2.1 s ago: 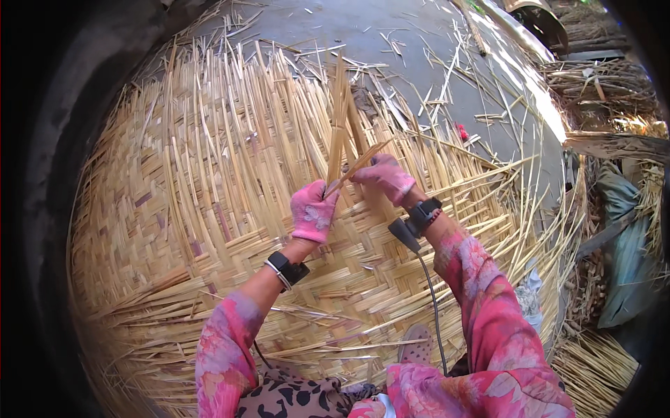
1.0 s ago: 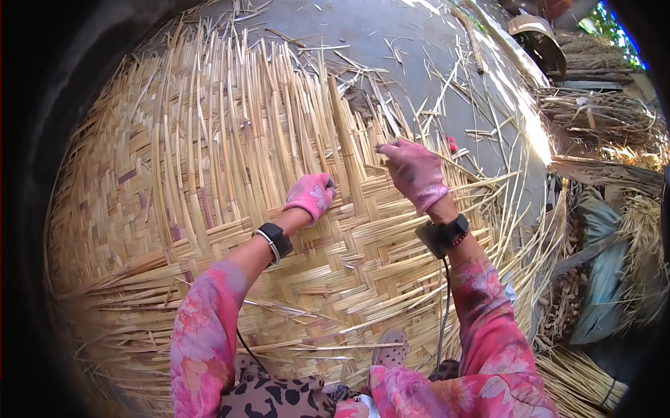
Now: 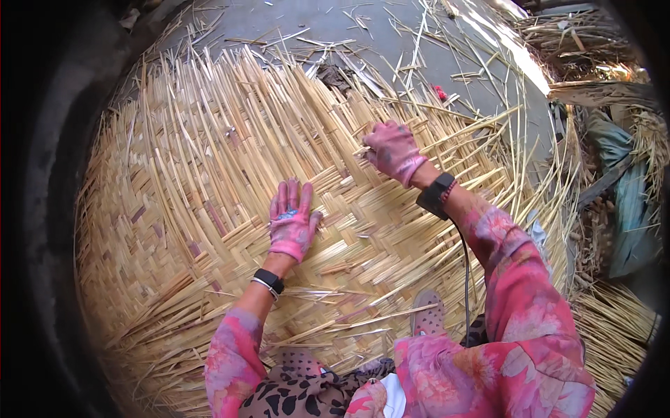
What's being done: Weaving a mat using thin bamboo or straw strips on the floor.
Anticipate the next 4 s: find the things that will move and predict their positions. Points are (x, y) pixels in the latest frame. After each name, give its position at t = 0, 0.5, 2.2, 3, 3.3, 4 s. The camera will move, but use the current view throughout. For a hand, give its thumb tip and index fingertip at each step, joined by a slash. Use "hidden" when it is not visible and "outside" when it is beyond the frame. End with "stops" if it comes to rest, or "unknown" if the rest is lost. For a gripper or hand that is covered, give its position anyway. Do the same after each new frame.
long pale bamboo strip: hidden hidden (525, 234) (361, 304) (253, 288) (381, 275)
left hand: (313, 215)/(303, 183) (317, 226)/(309, 192) (278, 274)/(283, 262) (294, 268)/(311, 258) (236, 261)/(244, 254) (239, 271)/(242, 268)
right hand: (366, 152)/(375, 149) (404, 145)/(413, 134) (497, 228)/(501, 235) (394, 281)/(386, 277) (395, 276)/(385, 270) (502, 241)/(506, 237)

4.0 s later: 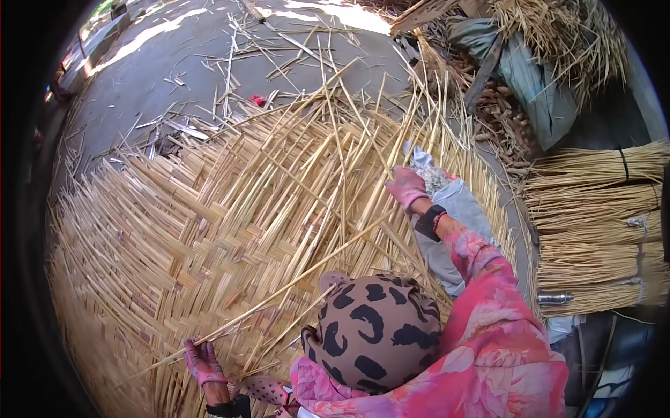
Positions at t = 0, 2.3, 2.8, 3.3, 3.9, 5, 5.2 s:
long pale bamboo strip: (293, 282) (177, 365) stops
long flat bamboo strip: (406, 162) hidden (137, 295) (149, 307) (149, 326) (149, 320) (152, 337)
right hand: (379, 187)/(385, 180) outside (141, 222)/(148, 232) unknown

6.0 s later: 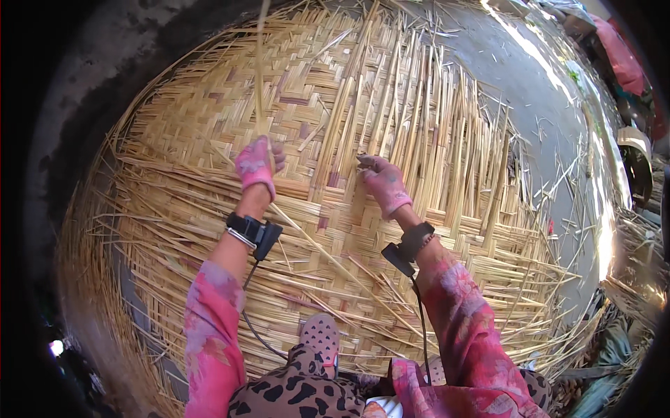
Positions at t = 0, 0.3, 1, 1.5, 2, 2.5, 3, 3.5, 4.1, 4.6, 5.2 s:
long flat bamboo strip: (260, 94) (285, 114) (386, 155) (402, 198) (390, 189) (388, 189) (412, 206) (418, 170) (368, 123) (426, 97) (475, 212)
bunch of bamboo mat strips: hidden hidden hidden hidden hidden hidden hidden hidden (425, 115) (443, 94) (435, 151)
left hand: (260, 135)/(268, 141) (283, 149)/(289, 151) (338, 167)/(337, 167) (317, 171)/(313, 168) (325, 186)/(323, 169) (288, 166)/(282, 165) (322, 207)/(324, 185) (388, 184)/(381, 186) (373, 175)/(362, 182) (389, 186)/(393, 181) (379, 218)/(376, 184)
right hand: (358, 168)/(355, 158) (339, 161)/(351, 154) (400, 142)/(397, 134) (482, 215)/(477, 202) (422, 193)/(417, 188) (385, 185)/(381, 178) (411, 194)/(407, 190) (438, 181)/(430, 173) (403, 162)/(407, 166) (409, 175)/(403, 168) (463, 219)/(465, 208)

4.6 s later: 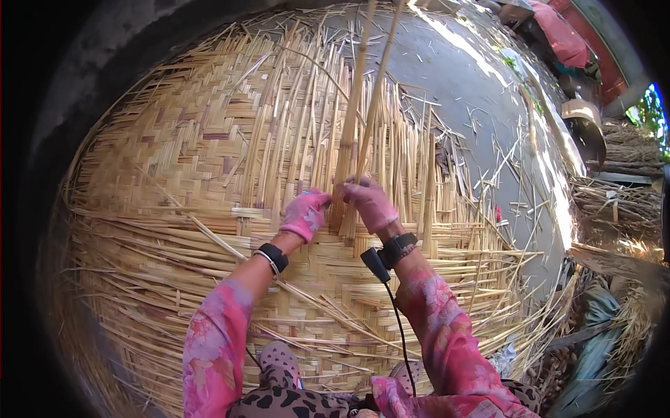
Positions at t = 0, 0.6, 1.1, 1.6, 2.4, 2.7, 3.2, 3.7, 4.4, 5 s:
long flat bamboo strip: (351, 110) (413, 219) (400, 222) (384, 179) (349, 178) (336, 181) (356, 179) (359, 158) (375, 143) (443, 199)
bunch of bamboo mat strips: (361, 104) (359, 164) hidden hidden hidden hidden hidden hidden hidden hidden
bunch of bamboo mat strips: hidden hidden hidden (396, 150) (390, 146) (385, 163) (382, 169) (386, 160) (384, 147) (384, 164)
left hand: (323, 204)/(327, 199) (319, 238)/(311, 205) (356, 226)/(355, 217) (362, 213)/(352, 214) (346, 210)/(337, 219) (344, 195)/(342, 205) (352, 206)/(348, 207) (349, 194)/(346, 202) (362, 209)/(358, 206) (361, 209)/(360, 209)
right hand: (338, 192)/(333, 185) (399, 226)/(398, 216) (421, 219)/(416, 212) (382, 197)/(388, 187) (373, 196)/(373, 201) (375, 197)/(369, 198) (370, 194)/(374, 196) (378, 200)/(375, 199) (386, 194)/(377, 186) (471, 183)/(464, 184)

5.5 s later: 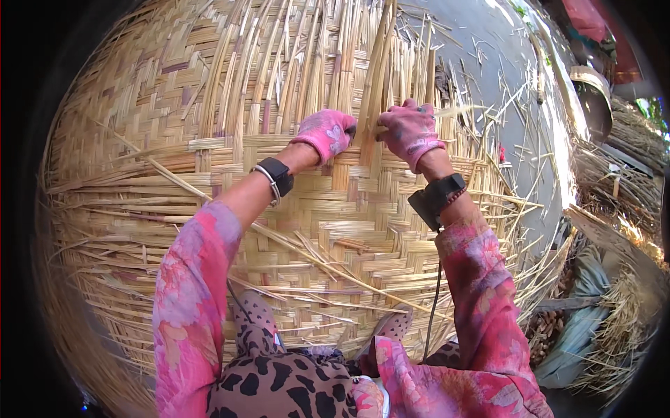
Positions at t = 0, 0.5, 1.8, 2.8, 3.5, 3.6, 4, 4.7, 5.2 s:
long flat bamboo strip: (429, 115) (395, 147) hidden (391, 134) (418, 144) (420, 149) (412, 150) (442, 160) hidden
left hand: (345, 138)/(345, 133) (325, 167)/(333, 144) (377, 140)/(367, 147) (390, 130)/(386, 128) (395, 137)/(393, 135) (385, 141)/(394, 128) (370, 169)/(378, 138) (355, 201)/(368, 163) (311, 277)/(331, 243)
right hand: (377, 134)/(380, 130) (374, 144)/(377, 142) (395, 131)/(407, 131) (427, 123)/(419, 117) (424, 140)/(426, 136) (418, 147)/(425, 146) (411, 145)/(416, 147) (418, 180)/(420, 180) (477, 201)/(484, 208)

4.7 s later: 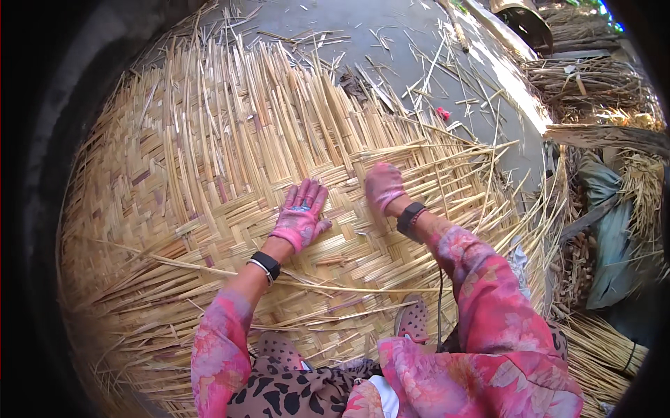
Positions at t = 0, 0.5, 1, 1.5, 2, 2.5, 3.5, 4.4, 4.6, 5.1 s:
long pale bamboo strip: (288, 283) (288, 283) (288, 283) (288, 283) (288, 283) (288, 283) (239, 283) (248, 214) (260, 227) (510, 176)
long tan bamboo strip: hidden (441, 205) (479, 223) (472, 169) (277, 222) (271, 232) (230, 296) (264, 238) (266, 255) (509, 176)
left hand: (321, 223)/(317, 186) (312, 301)/(316, 266) (293, 286)/(297, 279) (327, 320)/(321, 290) (120, 247)/(128, 243) (210, 237)/(219, 230) (252, 319)/(246, 320) (265, 311)/(267, 309) (289, 298)/(294, 290) (286, 313)/(293, 302)
right hand: (370, 179)/(372, 178) (432, 170)/(443, 172) (482, 183)/(482, 174) (471, 113)/(466, 108) (363, 237)/(357, 231) (308, 231)/(306, 227) (310, 314)/(312, 302) (325, 255)/(324, 250) (314, 262)/(317, 258) (535, 229)/(535, 232)

